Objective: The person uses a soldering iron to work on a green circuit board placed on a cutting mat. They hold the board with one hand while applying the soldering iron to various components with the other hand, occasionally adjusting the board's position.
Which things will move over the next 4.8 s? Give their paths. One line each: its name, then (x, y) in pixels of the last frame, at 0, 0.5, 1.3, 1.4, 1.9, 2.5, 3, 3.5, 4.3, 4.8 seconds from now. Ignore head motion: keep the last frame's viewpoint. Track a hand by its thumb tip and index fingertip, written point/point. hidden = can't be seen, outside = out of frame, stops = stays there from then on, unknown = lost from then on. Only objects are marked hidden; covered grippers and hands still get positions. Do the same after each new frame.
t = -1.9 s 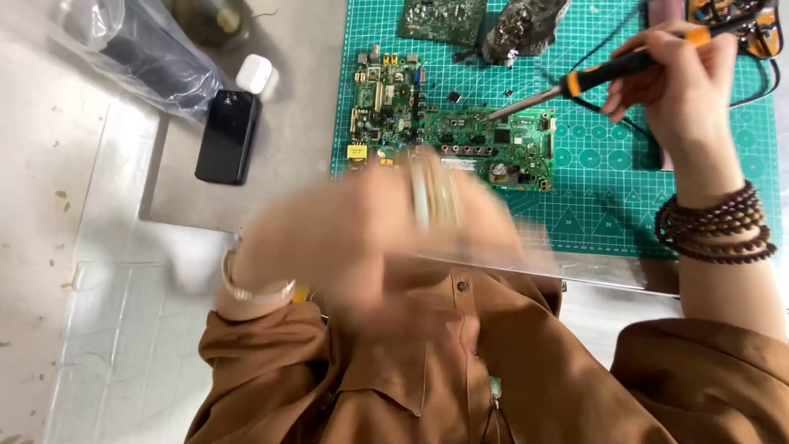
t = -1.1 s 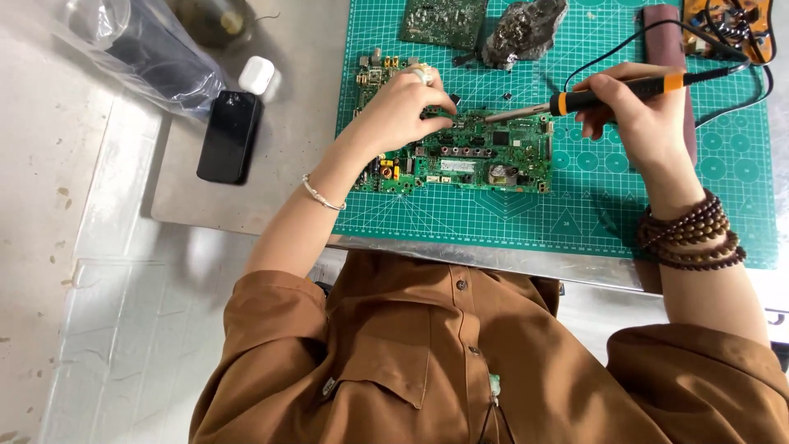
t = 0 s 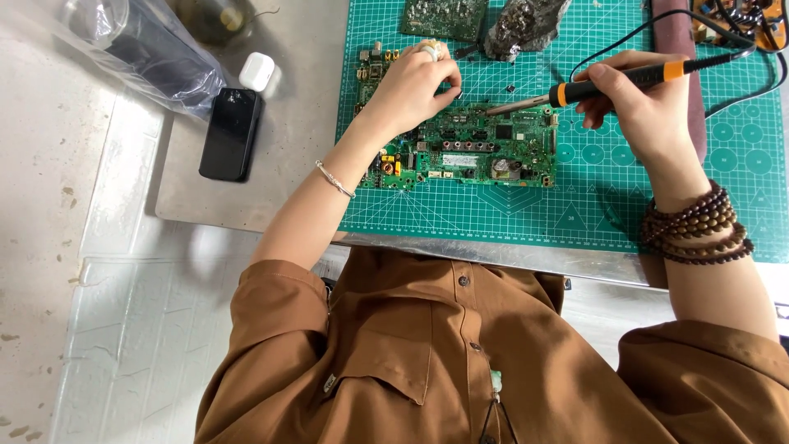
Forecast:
black and orange soldering iron: (592, 89) (590, 91) (592, 89) (593, 87) (594, 86) (601, 85) (603, 87) (600, 87) (575, 97) (572, 101)
left hand: (458, 87)/(452, 83) (448, 76)/(446, 75) (391, 210)/(349, 219) (391, 199)/(352, 208) (357, 141)/(348, 150) (412, 141)/(411, 167) (455, 119)/(448, 112) (451, 155)/(444, 131) (429, 123)/(427, 114) (424, 111)/(421, 111)
right hand: (589, 64)/(579, 81) (587, 68)/(579, 85) (590, 64)/(580, 81) (591, 64)/(581, 81) (594, 64)/(583, 79) (602, 64)/(592, 78) (602, 65)/(589, 79) (602, 63)/(586, 79) (571, 78)/(558, 92) (568, 81)/(556, 95)

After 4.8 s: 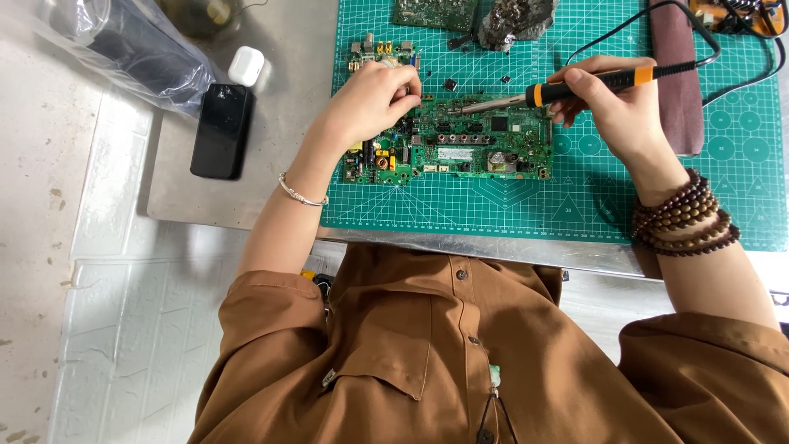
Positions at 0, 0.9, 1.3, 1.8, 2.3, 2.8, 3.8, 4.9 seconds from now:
left hand: (418, 102)/(415, 102) (411, 88)/(407, 92) (407, 93)/(400, 90) (408, 96)/(400, 90) (411, 94)/(404, 90) stops

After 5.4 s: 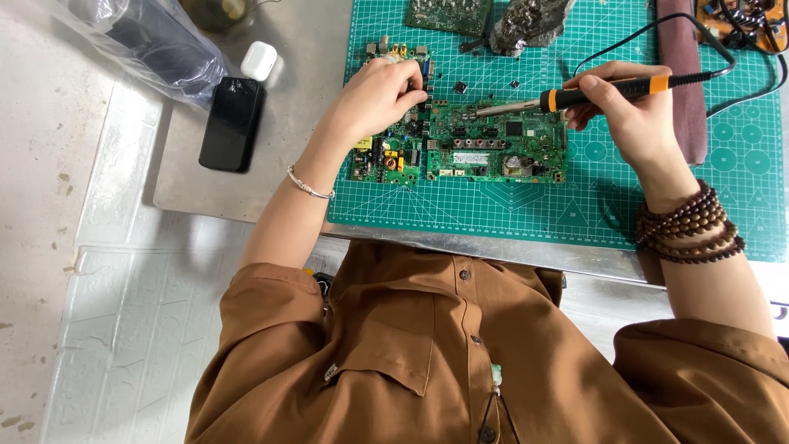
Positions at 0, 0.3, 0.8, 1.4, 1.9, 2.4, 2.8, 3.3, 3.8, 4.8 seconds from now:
left hand: (424, 98)/(416, 95) (423, 95)/(417, 94) (403, 96)/(396, 94) (400, 114)/(397, 100) stops

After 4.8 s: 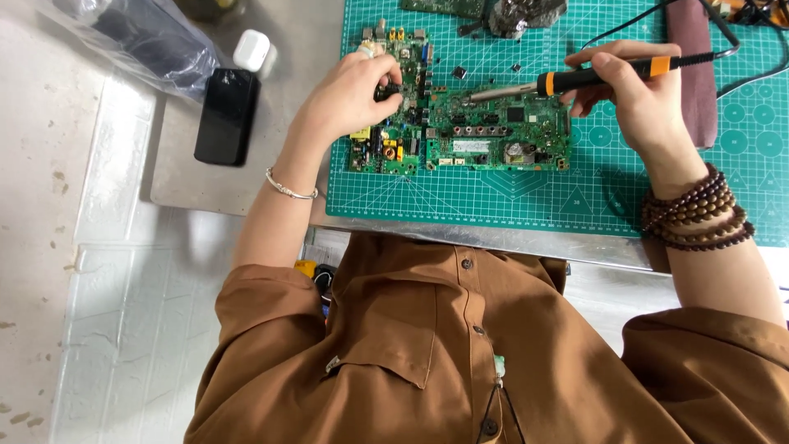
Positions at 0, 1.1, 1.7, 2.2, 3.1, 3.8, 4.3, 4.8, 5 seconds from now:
black and orange soldering iron: (582, 79) (551, 90) (548, 91) (551, 88) (566, 83) (580, 82) (577, 95) stops
green circuit board with yellow transformer: (388, 102) (390, 100) (391, 100) (393, 96) (401, 94) (411, 95) (410, 95) (411, 104) (409, 102)
left hand: (399, 101)/(395, 90) (395, 73)/(394, 70) (393, 108)/(393, 80) (393, 98)/(395, 81) (398, 98)/(403, 77) (407, 101)/(411, 78) (406, 102)/(410, 77) (411, 105)/(415, 86) (407, 111)/(409, 87)
right hand: (593, 55)/(578, 71) (560, 70)/(540, 84) (557, 74)/(538, 85) (561, 72)/(536, 80) (580, 61)/(551, 73) (593, 59)/(563, 75) (592, 67)/(568, 88) (589, 63)/(560, 80) (591, 62)/(560, 80)

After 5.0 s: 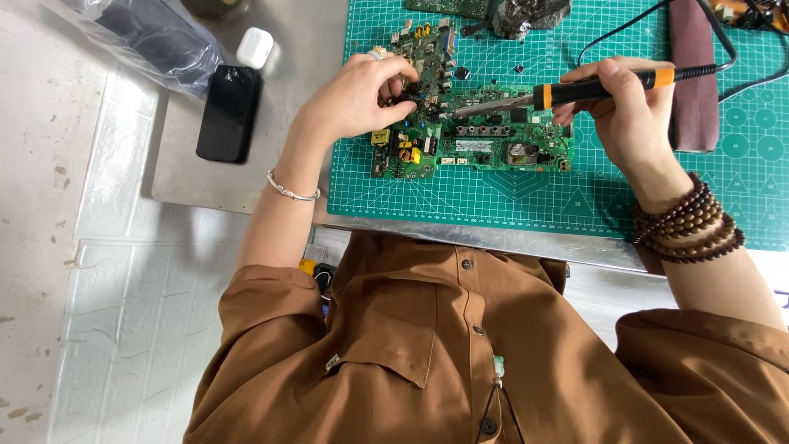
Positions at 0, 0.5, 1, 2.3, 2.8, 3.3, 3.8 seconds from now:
black and orange soldering iron: (581, 90) (582, 95) (581, 94) (576, 105) (577, 93) (626, 90) (615, 94)
left hand: (411, 108)/(414, 84) (413, 111)/(415, 85) (411, 108)/(412, 86) (409, 106)/(409, 83) (408, 104)/(410, 83) (407, 94)/(412, 72) (408, 90)/(418, 64)
right hand: (598, 61)/(566, 80) (597, 69)/(571, 88) (598, 68)/(568, 84) (571, 92)/(557, 93) (581, 81)/(560, 84) (635, 72)/(616, 86) (627, 75)/(610, 86)

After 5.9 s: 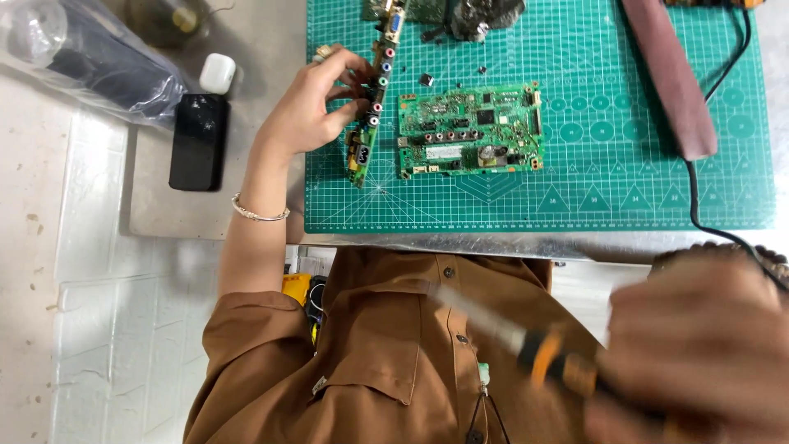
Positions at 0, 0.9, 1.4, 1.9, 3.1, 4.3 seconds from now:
black and orange soldering iron: (586, 380) (559, 61) (562, 47) (558, 46) (561, 47) (528, 109)
left hand: (365, 101)/(371, 80) (371, 102)/(374, 82) (374, 109)/(381, 87) (375, 110)/(382, 90) (377, 115)/(383, 96) (377, 116)/(381, 95)
right hand: (556, 422)/outside (576, 38)/(545, 51) (586, 31)/(555, 30) (578, 34)/(551, 29) (575, 37)/(556, 33) (531, 92)/(516, 93)

